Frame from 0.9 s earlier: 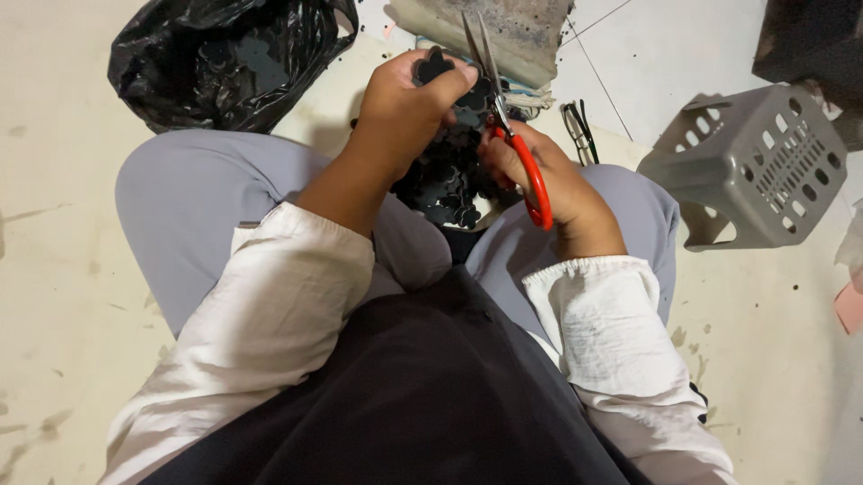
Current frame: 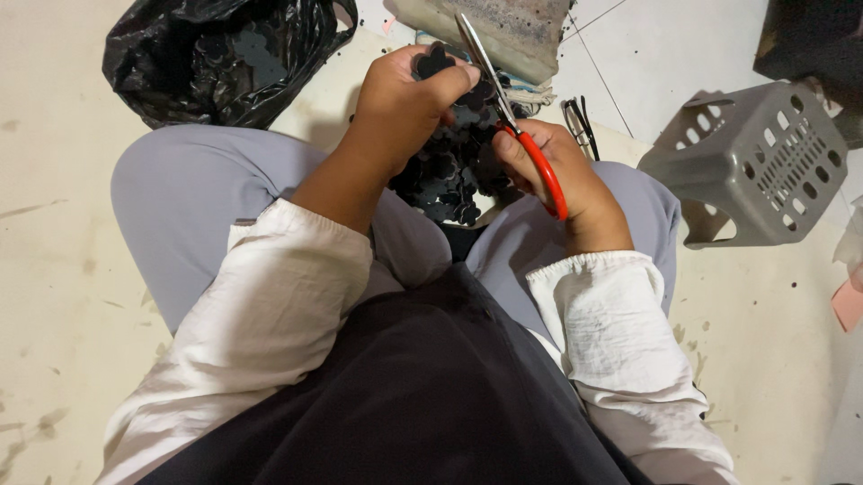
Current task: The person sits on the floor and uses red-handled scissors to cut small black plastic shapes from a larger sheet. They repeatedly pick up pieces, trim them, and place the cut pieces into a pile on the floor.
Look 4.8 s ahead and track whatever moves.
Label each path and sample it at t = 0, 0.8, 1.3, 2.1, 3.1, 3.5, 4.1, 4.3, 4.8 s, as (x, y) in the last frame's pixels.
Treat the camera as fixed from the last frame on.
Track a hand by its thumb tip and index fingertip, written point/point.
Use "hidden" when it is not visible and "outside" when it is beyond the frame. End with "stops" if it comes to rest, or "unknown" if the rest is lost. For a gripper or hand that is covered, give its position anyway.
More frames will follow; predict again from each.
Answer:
red-handled scissors: (508, 119) (510, 122) (525, 105) (561, 85) (560, 81) (592, 74) (562, 85) stops
bunch of black plastic flower shapes: (456, 81) (458, 82) (458, 83) (474, 123) (479, 121) (443, 101) (458, 98) (363, 24) hidden
left hand: (471, 73)/(468, 78) (475, 75)/(469, 82) (473, 85)/(475, 71) (472, 76)/(508, 94) (491, 90)/(512, 83) (454, 65)/(464, 70) (488, 102)/(479, 96) (401, 33)/(391, 28) (253, 1)/(244, 5)
right hand: (500, 136)/(509, 165) (499, 140)/(501, 157) (541, 93)/(494, 135) (513, 105)/(533, 95) (508, 100)/(530, 97) (538, 85)/(561, 81) (505, 98)/(529, 90) (508, 99)/(529, 93) (516, 98)/(535, 93)

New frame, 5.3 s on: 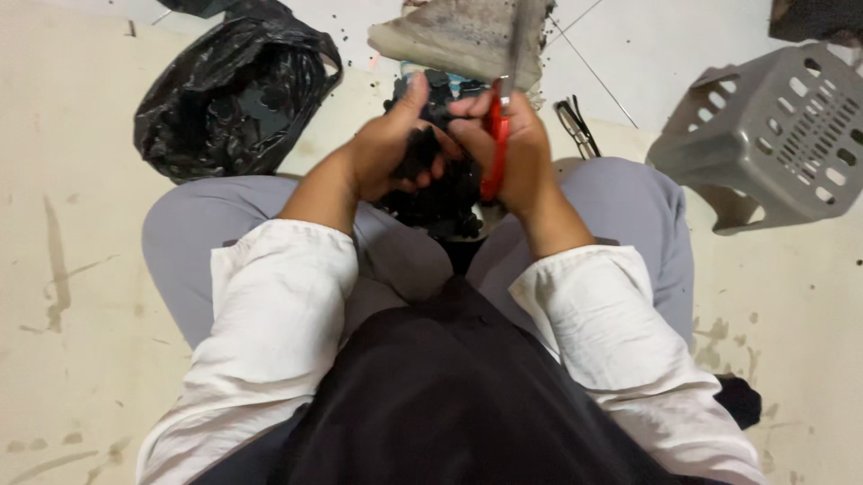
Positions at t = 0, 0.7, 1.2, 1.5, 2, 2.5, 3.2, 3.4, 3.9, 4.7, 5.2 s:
red-handled scissors: (503, 97) (514, 94) (532, 90) (530, 86) (496, 113) (554, 79) (555, 78) (561, 79) (556, 82) (554, 83) (571, 81)
black plastic bag: (236, 97) (234, 96) (285, 82) (290, 82) (300, 98) stops
black plastic flower piece: hidden hidden hidden hidden (450, 133) (478, 101) (477, 103) (479, 99) (472, 103) (475, 110) (483, 100)
left hand: (415, 68)/(452, 150) (309, 116)/(291, 113) (343, 96)/(336, 94) (385, 71)/(359, 69) (436, 72)/(489, 106) (469, 113)/(474, 120) (458, 94)/(459, 109) (451, 83)/(453, 103) (447, 88)/(465, 102) (471, 117)/(470, 111) (476, 114)/(479, 103)
right hand: (459, 124)/(477, 111) (468, 126)/(488, 117) (487, 114)/(504, 112) (485, 112)/(503, 109) (453, 129)/(479, 120) (499, 104)/(519, 96) (498, 104)/(518, 92) (500, 101)/(523, 90) (495, 107)/(518, 94) (496, 107)/(519, 99) (509, 93)/(533, 96)

